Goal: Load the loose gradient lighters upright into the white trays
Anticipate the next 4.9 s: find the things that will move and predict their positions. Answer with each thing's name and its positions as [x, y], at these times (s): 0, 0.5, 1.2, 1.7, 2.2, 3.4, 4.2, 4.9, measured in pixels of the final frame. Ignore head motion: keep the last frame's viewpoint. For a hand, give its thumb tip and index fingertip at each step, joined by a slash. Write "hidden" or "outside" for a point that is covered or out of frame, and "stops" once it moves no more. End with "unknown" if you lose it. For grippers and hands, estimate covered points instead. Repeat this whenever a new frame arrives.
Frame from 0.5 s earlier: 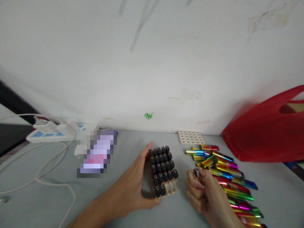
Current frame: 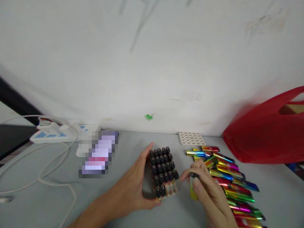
silver-gold gradient lighter: [194, 186] [174, 197] [169, 189] stops
blue-gold gradient lighter: [196, 153] [196, 153] [196, 153] [189, 160] [182, 172] [197, 177] [200, 179] [199, 179]
right hand: [193, 179]/[182, 184] [169, 201]/[169, 195] [182, 187]/[180, 175] [198, 167]/[185, 157] [184, 172]/[180, 169] [192, 163]/[191, 182] [197, 166]/[203, 192] [194, 167]/[201, 193]

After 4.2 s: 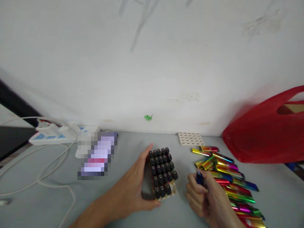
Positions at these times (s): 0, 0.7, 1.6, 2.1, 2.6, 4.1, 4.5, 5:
blue-gold gradient lighter: [200, 179] [198, 179] [184, 189] [176, 194] [174, 187] stops
red-gold gradient lighter: [201, 152] [201, 152] [201, 152] [201, 152] [201, 152] [182, 173] [189, 176] [193, 178]
left hand: [158, 205]/[151, 146] [156, 203]/[151, 147] [158, 195]/[168, 161] [158, 194]/[171, 164] [160, 193]/[172, 171] stops
right hand: [196, 166]/[203, 192] [193, 167]/[201, 194] [184, 187]/[179, 181] [177, 203]/[173, 189] [181, 195]/[178, 181] [182, 170]/[180, 172] [188, 172]/[183, 164] [188, 168]/[186, 181]

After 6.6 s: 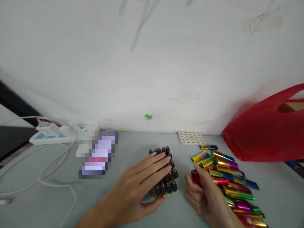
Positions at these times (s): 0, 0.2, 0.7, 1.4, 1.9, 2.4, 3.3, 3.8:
white tray filled with lighters: [163, 173] [163, 173] [163, 173] [163, 173] [163, 173] [164, 173] [165, 172] [165, 147]
red-gold gradient lighter: [195, 177] [196, 177] [195, 178] [182, 178] [181, 180] [179, 184] hidden hidden
left hand: [160, 192]/[172, 170] [160, 191]/[172, 169] [161, 191]/[172, 169] [161, 191]/[173, 169] [160, 190]/[173, 169] [160, 190]/[173, 169] [161, 200]/[172, 168] [170, 160]/[170, 138]
right hand: [191, 163]/[196, 191] [192, 163]/[197, 191] [189, 166]/[198, 193] [181, 174]/[178, 177] [181, 183]/[176, 179] [187, 184]/[179, 172] [189, 180]/[183, 170] [193, 166]/[189, 162]

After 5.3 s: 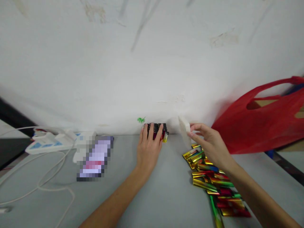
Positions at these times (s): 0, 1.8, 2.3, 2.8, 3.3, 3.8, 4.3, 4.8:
white slotted tray: [185, 132] [163, 182] [163, 184] [165, 189] [167, 194] [164, 196] [164, 196] [170, 197]
silver-gold gradient lighter: [191, 153] [191, 153] [191, 153] [191, 153] [186, 154] [174, 166] [183, 183] [186, 182]
right hand: [188, 132]/[189, 133] [173, 174]/[173, 173] [172, 179]/[167, 175] unknown

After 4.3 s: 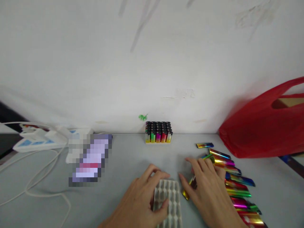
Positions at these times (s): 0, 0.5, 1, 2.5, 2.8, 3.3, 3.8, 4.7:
white slotted tray: [168, 205] [175, 206] [177, 206] [170, 202] stops
silver-gold gradient lighter: [189, 189] [192, 188] [189, 181] [189, 178] [196, 180] [193, 177] [190, 179] [191, 179]
left hand: [159, 202]/[170, 181] [159, 196]/[167, 185] [161, 197]/[168, 182] [164, 198]/[169, 171] [164, 200]/[169, 170] [165, 200]/[169, 173] stops
right hand: [185, 173]/[185, 162] [190, 175]/[191, 168] [189, 179]/[182, 170] [187, 167]/[176, 176] [192, 166]/[201, 197] [192, 166]/[198, 194] [189, 166]/[190, 194] [190, 169]/[195, 195]

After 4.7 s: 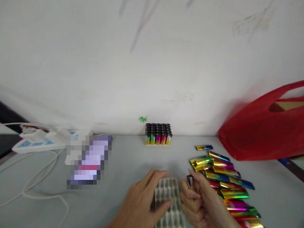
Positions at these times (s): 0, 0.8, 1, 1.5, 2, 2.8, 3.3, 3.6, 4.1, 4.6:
silver-gold gradient lighter: [190, 182] [184, 179] [180, 185] [168, 185] [164, 185] stops
blue-gold gradient lighter: [199, 160] [199, 160] [199, 160] [199, 160] [199, 160] [180, 159] stops
green-gold gradient lighter: [203, 162] [203, 162] [203, 162] [203, 162] [203, 162] [188, 164] [185, 167] [181, 173] [186, 180] [197, 183]
left hand: [163, 202]/[170, 176] [164, 201]/[170, 177] [165, 201]/[169, 176] [166, 197]/[167, 172] [165, 195]/[168, 181] stops
right hand: [190, 171]/[195, 198] [186, 177]/[178, 185] [180, 183]/[175, 185] [173, 191]/[165, 184] [182, 183]/[176, 169] [190, 170]/[181, 162] [185, 171]/[183, 163] [183, 176]/[179, 172] [185, 172]/[180, 170] [192, 168]/[201, 198]

